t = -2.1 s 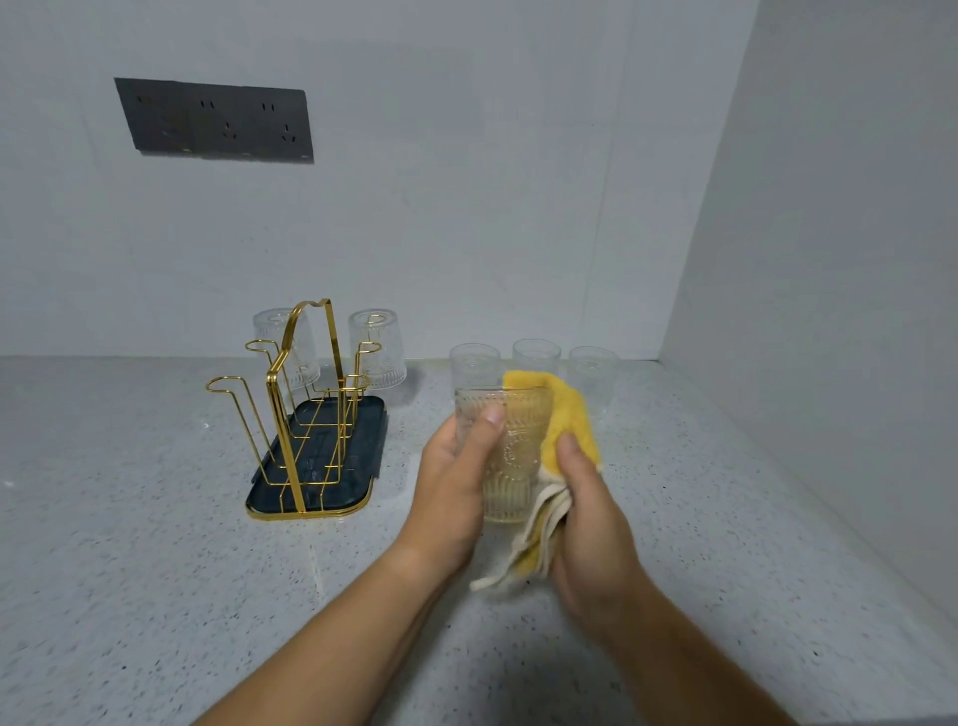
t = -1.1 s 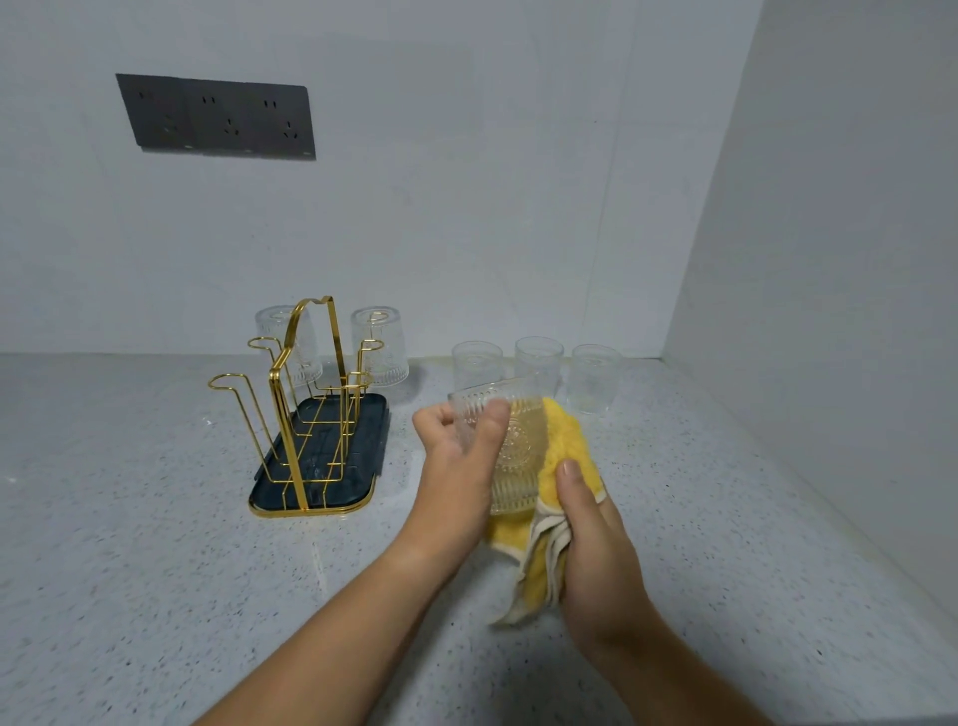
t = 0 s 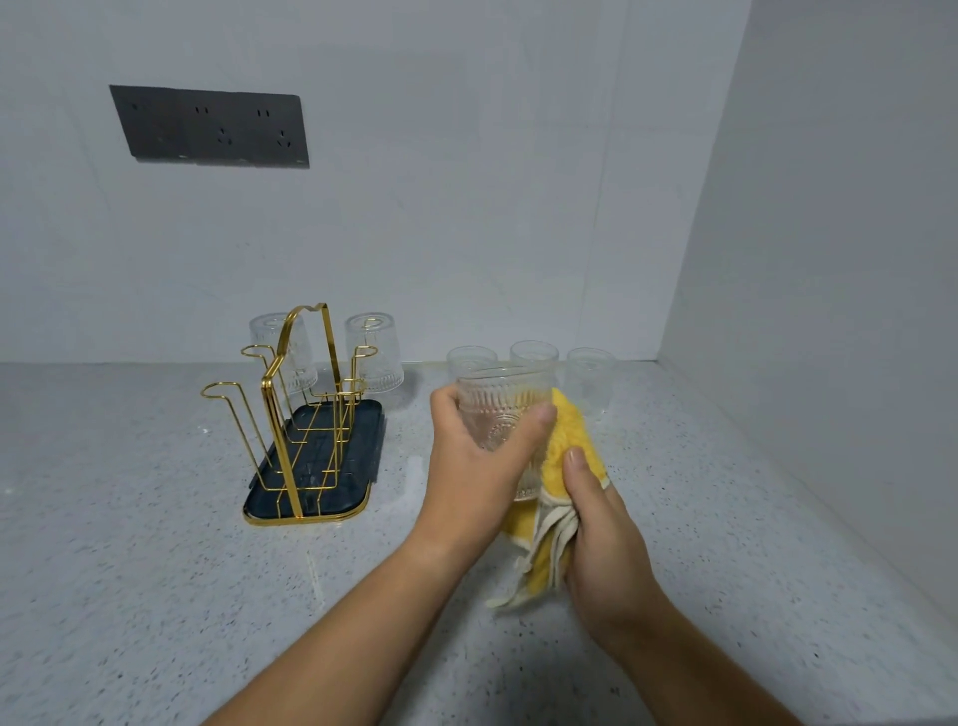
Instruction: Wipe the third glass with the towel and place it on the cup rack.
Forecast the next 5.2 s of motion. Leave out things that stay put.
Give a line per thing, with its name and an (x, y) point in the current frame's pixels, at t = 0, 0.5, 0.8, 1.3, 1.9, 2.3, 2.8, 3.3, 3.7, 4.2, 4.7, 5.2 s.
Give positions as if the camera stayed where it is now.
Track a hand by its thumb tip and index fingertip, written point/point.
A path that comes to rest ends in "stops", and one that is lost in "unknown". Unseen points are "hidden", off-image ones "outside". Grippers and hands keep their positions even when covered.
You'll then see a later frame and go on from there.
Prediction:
clear ribbed drinking glass: (506, 428) (500, 428) (512, 429) (516, 435) (508, 444) (513, 421) (504, 428) (517, 441) (489, 449) (488, 462) (495, 465) (497, 489)
yellow towel with white trim: (557, 482) (547, 491) (565, 445) (564, 477) (556, 469) (558, 457) (543, 474) (605, 396) (539, 414) (527, 462) (511, 474) (510, 499)
left hand: (547, 414)/(503, 388) (506, 390)/(489, 394) (557, 411)/(531, 388) (517, 391)/(514, 410) (526, 401)/(535, 407) (551, 394)/(519, 382) (515, 399)/(525, 393) (541, 455)/(521, 412) (487, 435)/(500, 412) (486, 434)/(492, 429) (469, 412)/(494, 438) (478, 432)/(491, 468)
right hand: (560, 448)/(526, 427) (548, 449)/(517, 438) (568, 406)/(529, 400) (567, 437)/(531, 428) (550, 433)/(517, 431) (550, 425)/(538, 394) (538, 440)/(528, 412) (632, 366)/(604, 349) (538, 442)/(516, 412) (515, 546)/(470, 478) (478, 577)/(461, 519) (508, 599)/(471, 544)

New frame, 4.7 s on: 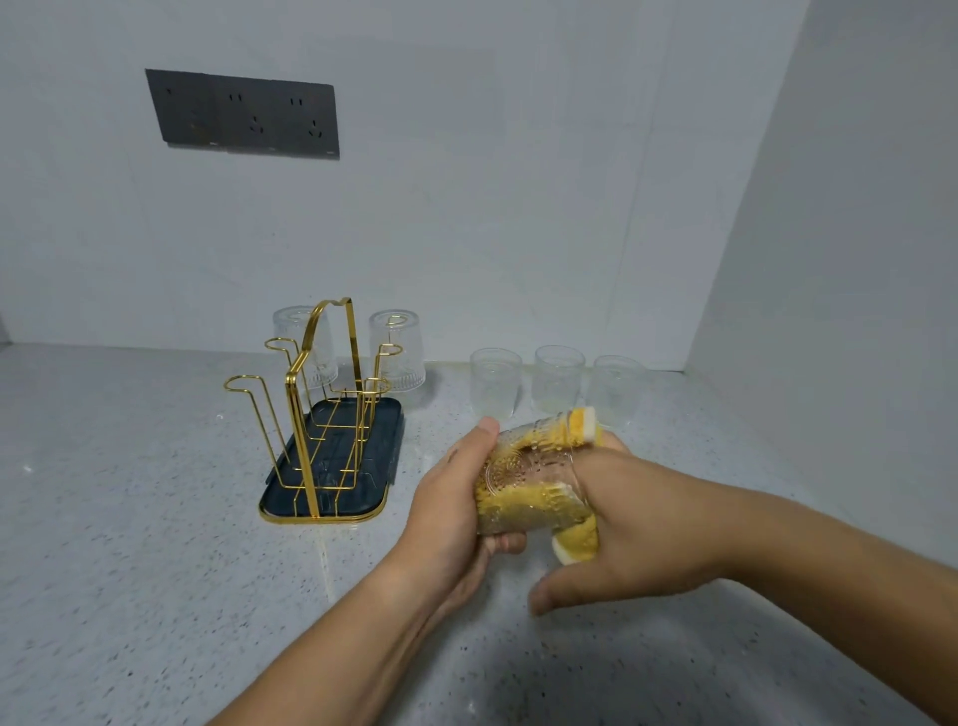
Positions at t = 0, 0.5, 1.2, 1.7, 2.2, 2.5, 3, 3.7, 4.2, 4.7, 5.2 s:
clear ribbed drinking glass: (527, 479) (526, 504) (535, 473) (531, 465) (536, 483) (536, 470) (543, 471) (539, 461) (538, 472) (535, 470) (525, 481)
yellow towel with white trim: (548, 491) (544, 517) (547, 488) (563, 478) (549, 495) (568, 479) (568, 486) (575, 490) (553, 481) (547, 481) (563, 480)
left hand: (502, 421)/(525, 449) (508, 442)/(522, 481) (506, 407)/(511, 450) (518, 413)/(513, 437) (522, 431)/(547, 473) (514, 409)/(512, 447) (525, 414)/(530, 445) (534, 411)/(524, 426) (527, 406)/(555, 452) (517, 409)/(526, 466) (510, 430)/(521, 457)
right hand: (511, 602)/(493, 537) (539, 625)/(502, 563) (526, 532)/(505, 507) (533, 501)/(518, 488) (528, 548)/(512, 533) (532, 487)/(521, 496) (530, 490)/(526, 492) (537, 459)/(531, 477) (521, 508)/(507, 506) (519, 517)/(510, 508) (547, 499)/(545, 500)

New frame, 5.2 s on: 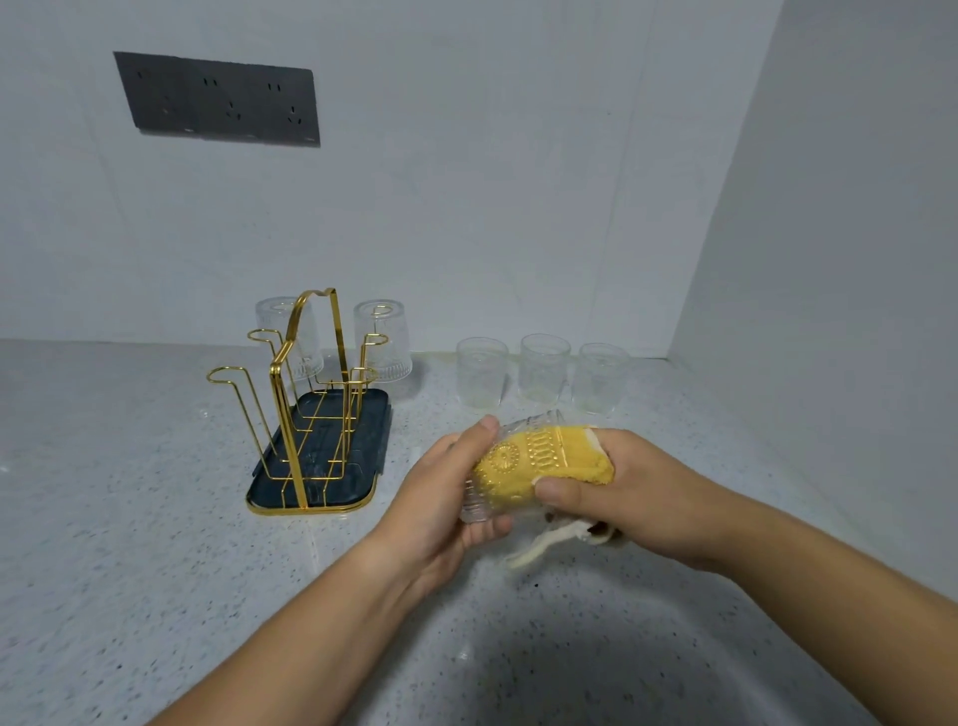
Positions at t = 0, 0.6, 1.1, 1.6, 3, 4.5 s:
clear ribbed drinking glass: (512, 466) (491, 438) (499, 428) (497, 431) (504, 439) (475, 439)
yellow towel with white trim: (548, 463) (561, 471) (558, 457) (546, 457) (558, 469) (599, 415)
left hand: (496, 416)/(507, 443) (481, 392)/(481, 401) (490, 397)/(477, 393) (481, 374)/(479, 406) (502, 383)/(495, 418) (509, 417)/(506, 390)
right hand: (533, 482)/(531, 482) (567, 425)/(544, 418) (554, 431)/(527, 440) (540, 421)/(529, 455) (549, 431)/(540, 464) (657, 370)/(581, 356)

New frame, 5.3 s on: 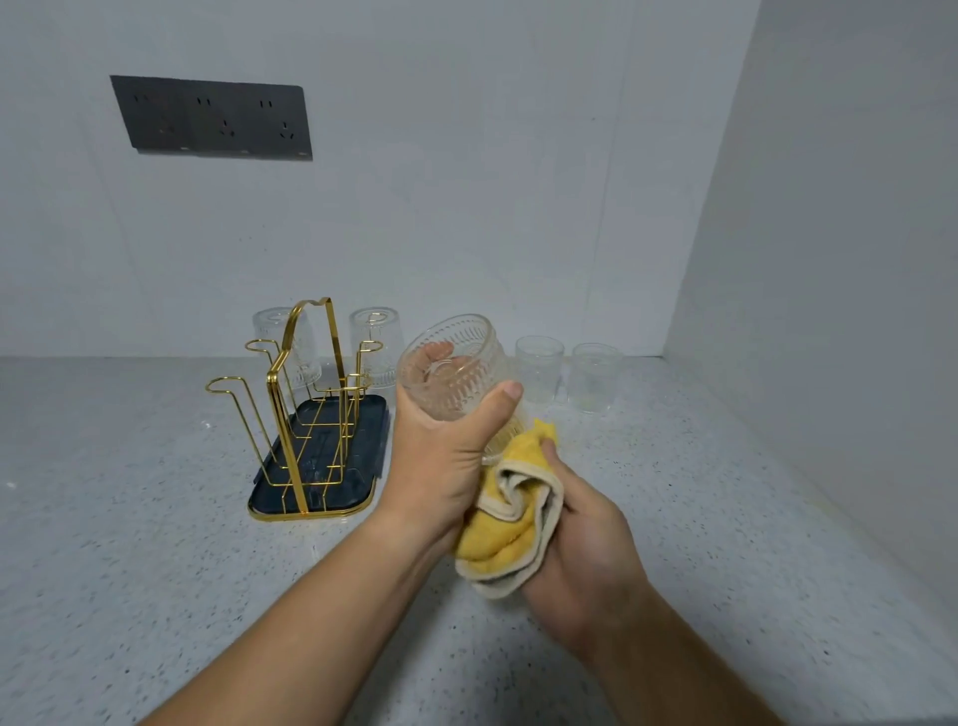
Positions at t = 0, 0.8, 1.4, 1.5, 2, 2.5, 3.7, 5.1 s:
clear ribbed drinking glass: (461, 383) (474, 379) (475, 399) (470, 399) (474, 395) (468, 421) (413, 336) (276, 316)
yellow towel with white trim: (509, 512) (528, 471) (531, 466) (521, 494) (531, 488) (563, 506) (662, 530) (662, 530)
left hand: (523, 390)/(458, 350) (510, 366)/(477, 343) (525, 399)/(469, 374) (510, 391)/(459, 370) (521, 384)/(469, 364) (516, 419)/(464, 387) (414, 328)/(366, 291) (251, 309)/(242, 276)
right hand: (540, 435)/(472, 431) (529, 440)/(528, 383) (557, 415)/(515, 403) (521, 445)/(497, 425) (567, 425)/(516, 420) (582, 458)/(546, 481) (431, 323)/(378, 331) (233, 263)/(249, 263)

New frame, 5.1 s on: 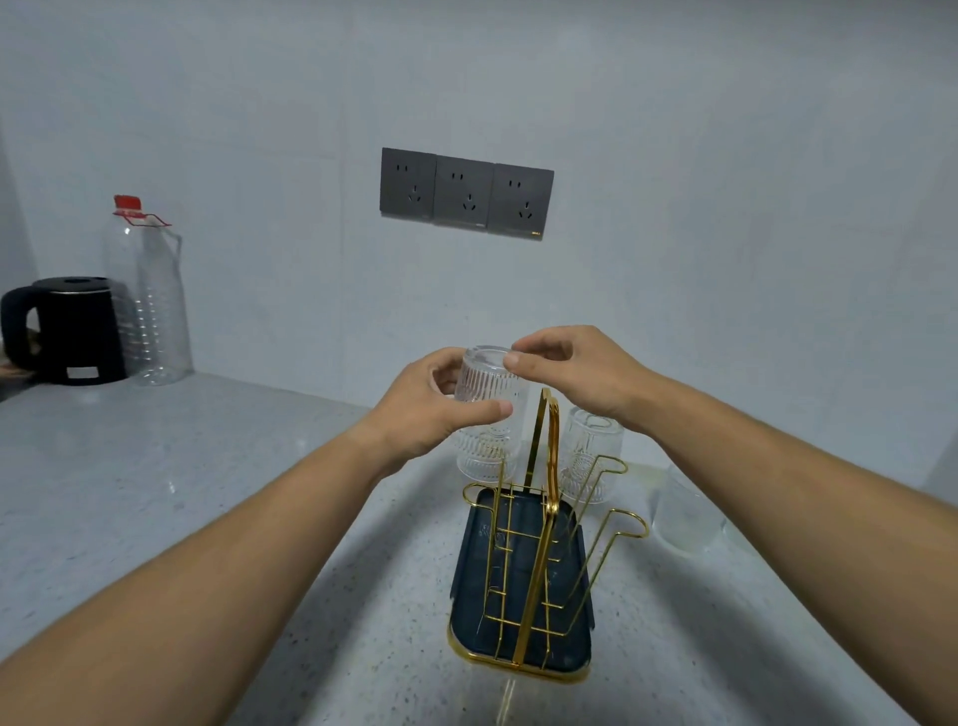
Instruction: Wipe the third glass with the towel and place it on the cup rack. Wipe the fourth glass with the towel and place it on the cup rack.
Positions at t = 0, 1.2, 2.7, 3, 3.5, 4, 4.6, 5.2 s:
clear ribbed drinking glass: (488, 398) (484, 471) (475, 467) stops
clear ribbed drinking glass: (871, 552) (871, 552) (871, 552) (868, 550) (894, 557) (947, 668) outside outside
left hand: (510, 406)/(496, 364) (504, 483)/(484, 425) (893, 608)/(822, 544) (860, 589)/(838, 535) (893, 587)/(875, 527) outside/(943, 620) outside/(911, 720) outside/(920, 673)
right hand: (506, 354)/(505, 351) (509, 373)/(502, 420) (939, 582)/(939, 571) (869, 561)/(869, 532) (901, 554)/(895, 529) outside/(937, 615) outside outside

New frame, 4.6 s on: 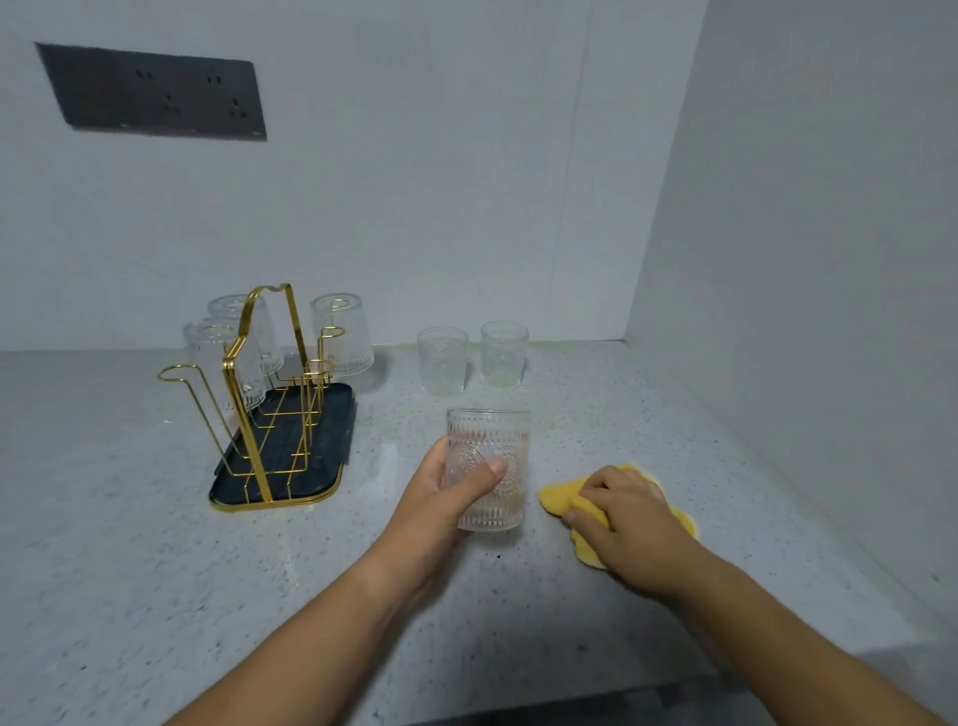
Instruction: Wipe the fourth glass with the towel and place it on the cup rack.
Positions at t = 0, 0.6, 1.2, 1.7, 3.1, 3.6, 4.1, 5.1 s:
clear ribbed drinking glass: (488, 469) (466, 441) (498, 444) (494, 440) (481, 425) (497, 437) (515, 426) (509, 411)
yellow towel with white trim: (606, 512) (508, 491) (526, 494) (525, 505) (518, 480) (518, 505) (555, 419) (548, 419)
left hand: (501, 468)/(498, 437) (487, 413)/(484, 403) (530, 420)/(515, 415) (487, 405)/(483, 414) (504, 383)/(477, 399) (507, 387)/(478, 393) (532, 393)/(528, 378) (512, 370)/(547, 375)
right hand: (562, 510)/(574, 516) (527, 464)/(505, 424) (549, 435)/(503, 433) (536, 446)/(520, 418) (533, 421)/(531, 372) (534, 441)/(514, 396) (567, 359)/(508, 372) (556, 358)/(519, 348)

